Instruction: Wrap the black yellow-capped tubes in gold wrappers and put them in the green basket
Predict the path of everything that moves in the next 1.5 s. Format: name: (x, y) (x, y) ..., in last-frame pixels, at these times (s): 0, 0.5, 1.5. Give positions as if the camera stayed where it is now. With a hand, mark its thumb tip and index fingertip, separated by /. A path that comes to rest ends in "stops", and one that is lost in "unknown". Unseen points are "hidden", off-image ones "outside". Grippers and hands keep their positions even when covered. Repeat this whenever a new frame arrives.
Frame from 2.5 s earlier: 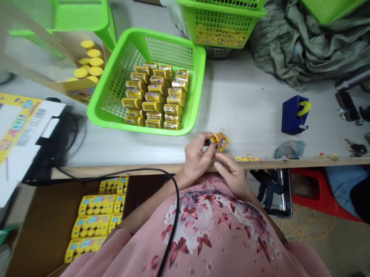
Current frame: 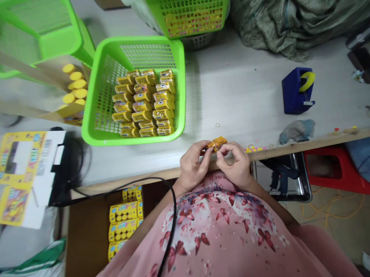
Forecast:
gold printed wrapper: (217, 143) (218, 145) (213, 152)
left hand: (212, 151)/(210, 144) (214, 151)/(209, 145) (210, 156)/(212, 152)
right hand: (221, 152)/(221, 156) (226, 149)/(227, 142) (217, 152)/(209, 149)

